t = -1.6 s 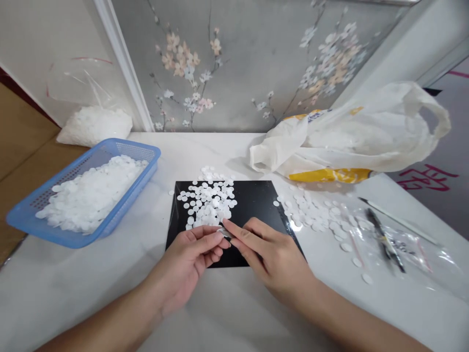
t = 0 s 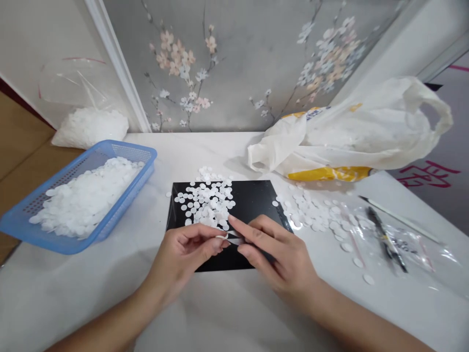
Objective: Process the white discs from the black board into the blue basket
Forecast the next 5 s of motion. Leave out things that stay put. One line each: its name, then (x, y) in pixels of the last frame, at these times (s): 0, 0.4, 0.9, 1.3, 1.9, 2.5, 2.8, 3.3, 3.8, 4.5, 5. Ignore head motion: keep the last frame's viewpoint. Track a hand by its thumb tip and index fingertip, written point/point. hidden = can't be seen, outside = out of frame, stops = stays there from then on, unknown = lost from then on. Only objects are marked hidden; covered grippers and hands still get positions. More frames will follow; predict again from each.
small metal snips: (236, 238) (227, 240) (226, 240) (225, 241) (226, 243) (225, 246) (247, 227) (274, 203) (248, 232) (239, 220) (227, 235)
white disc: (223, 237) (219, 238) (220, 238) (220, 240) (220, 244) (220, 248) (222, 249) (213, 244) (206, 241) (219, 236) (217, 236)
left hand: (222, 239)/(226, 237) (222, 236)/(226, 240) (223, 238)/(228, 245) (224, 239)/(228, 246) (224, 243)/(227, 250) (224, 246)/(227, 254) (226, 249)/(228, 249) (222, 237)/(220, 248) (228, 242)/(228, 240) (220, 231)/(219, 231) (222, 233)/(220, 233)
right hand: (243, 244)/(227, 222) (239, 246)/(222, 227) (237, 246)/(222, 229) (236, 247)/(220, 230) (236, 247)/(221, 233) (236, 249)/(220, 238) (249, 227)/(233, 214) (272, 204)/(268, 209) (243, 243)/(242, 242) (245, 227)/(230, 208) (236, 243)/(222, 222)

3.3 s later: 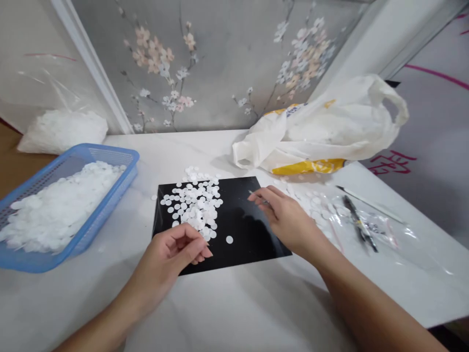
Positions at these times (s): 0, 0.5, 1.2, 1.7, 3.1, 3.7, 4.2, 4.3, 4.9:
small metal snips: (259, 200) (236, 231) (224, 220) (213, 236) hidden (231, 239) (231, 230) (221, 233) (212, 231)
white disc: (200, 247) (193, 244) (206, 238) (203, 238) (205, 243) hidden hidden hidden hidden
left hand: (208, 239)/(207, 250) (215, 243)/(216, 241) (206, 233)/(206, 233) (207, 235)/(207, 235) (210, 241)/(212, 239) (216, 248)/(205, 208) (171, 212)/(170, 215) (169, 208)/(164, 224) (175, 227)/(175, 230)
right hand: (257, 202)/(254, 207) (232, 242)/(231, 241) (230, 227)/(216, 209) (222, 244)/(208, 224) (233, 227)/(216, 213) (212, 242)/(216, 249) (220, 227)/(219, 231) (214, 236)/(217, 238) (207, 236)/(206, 237)

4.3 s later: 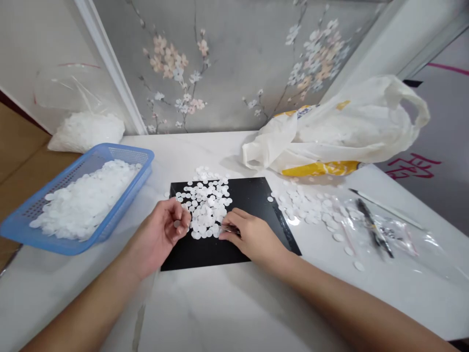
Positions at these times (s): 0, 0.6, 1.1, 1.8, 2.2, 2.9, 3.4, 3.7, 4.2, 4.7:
small metal snips: (230, 229) (222, 226) (240, 223) (244, 220) (246, 214) (242, 215) (227, 219) (236, 215) (229, 219) (228, 218)
left hand: (183, 202)/(178, 216) (187, 221)/(187, 223) (200, 228)/(196, 235) (205, 224)/(200, 219) (205, 221)/(204, 229) (230, 230)/(227, 233) (202, 221)/(198, 231) (184, 210)/(183, 226) (172, 238)/(166, 238) (209, 228)/(205, 232)
right hand: (223, 232)/(226, 233) (217, 231)/(216, 232) (235, 230)/(236, 234) (234, 235)/(241, 232) (242, 227)/(240, 227) (236, 228)/(235, 226) (220, 225)/(222, 223) (228, 220)/(230, 222) (223, 223)/(226, 227) (216, 227)/(213, 228)

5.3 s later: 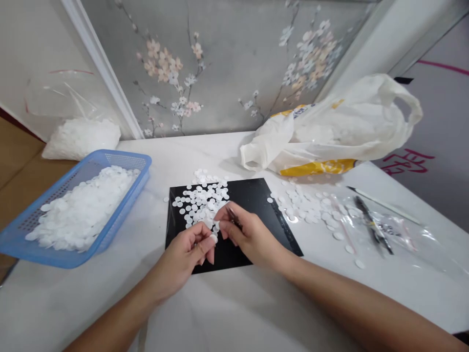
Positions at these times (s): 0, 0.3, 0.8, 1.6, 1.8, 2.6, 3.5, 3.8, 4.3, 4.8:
small metal snips: (234, 218) (227, 227) (229, 221) (232, 226) (235, 221) (218, 230) (215, 233) stops
left hand: (219, 235)/(212, 249) (219, 236)/(213, 251) (208, 230)/(201, 244) (217, 234)/(215, 250) (215, 233)/(211, 245) (207, 230)/(206, 232) (210, 231)/(208, 237) stops
right hand: (221, 222)/(219, 224) (212, 234)/(224, 243) (222, 222)/(222, 226) (214, 240)/(221, 238) (220, 226)/(221, 232) (220, 233)/(206, 220) (217, 238)/(207, 225) stops

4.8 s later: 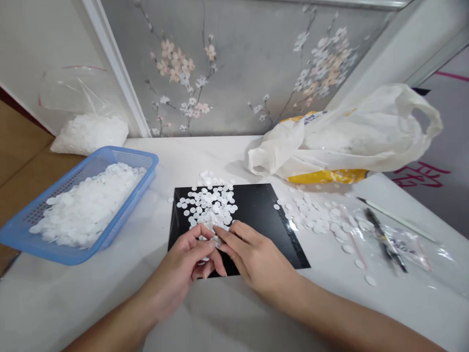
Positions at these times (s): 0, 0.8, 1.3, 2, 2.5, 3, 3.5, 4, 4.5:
small metal snips: (219, 237) (251, 228) (248, 229) (251, 220) (255, 215) (247, 219) (241, 222) (247, 214) (239, 226)
left hand: (218, 237)/(214, 243) (193, 215)/(194, 228) (215, 241)/(217, 239) (206, 246)/(205, 246) (205, 243)/(205, 251) (194, 228)/(192, 230) (205, 246)/(202, 243) (203, 245)/(201, 244) (202, 240)/(199, 242)
right hand: (224, 245)/(212, 229) (241, 231)/(244, 239) (241, 234)/(245, 236) (246, 228)/(250, 233) (254, 222)/(250, 225) (240, 226)/(246, 228) (231, 228)/(233, 230) (238, 220)/(238, 221) (232, 230)/(238, 233)

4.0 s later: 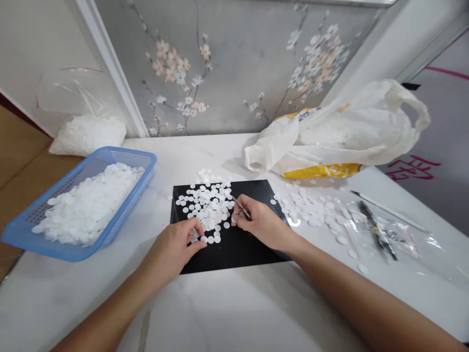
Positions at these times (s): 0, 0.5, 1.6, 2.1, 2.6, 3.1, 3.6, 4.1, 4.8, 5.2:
small metal snips: (243, 209) (236, 221) (220, 228) (228, 226) (224, 224) (220, 227) (220, 229) (217, 232) (211, 237) (216, 219)
left hand: (202, 241)/(200, 240) (201, 235)/(198, 238) (195, 228)/(195, 223) (185, 210)/(180, 230) (193, 241)/(189, 241) (178, 234)/(182, 231) (189, 245)/(189, 244) (181, 240)/(178, 239) (188, 235)/(183, 237) (195, 240)/(192, 242)
right hand: (235, 215)/(235, 217) (230, 225)/(235, 228) (214, 243)/(217, 234) (220, 228)/(227, 233) (218, 231)/(221, 234) (215, 236)/(211, 237) (216, 236)/(211, 238) (212, 239)/(211, 239) (207, 244)/(207, 244) (209, 224)/(206, 226)

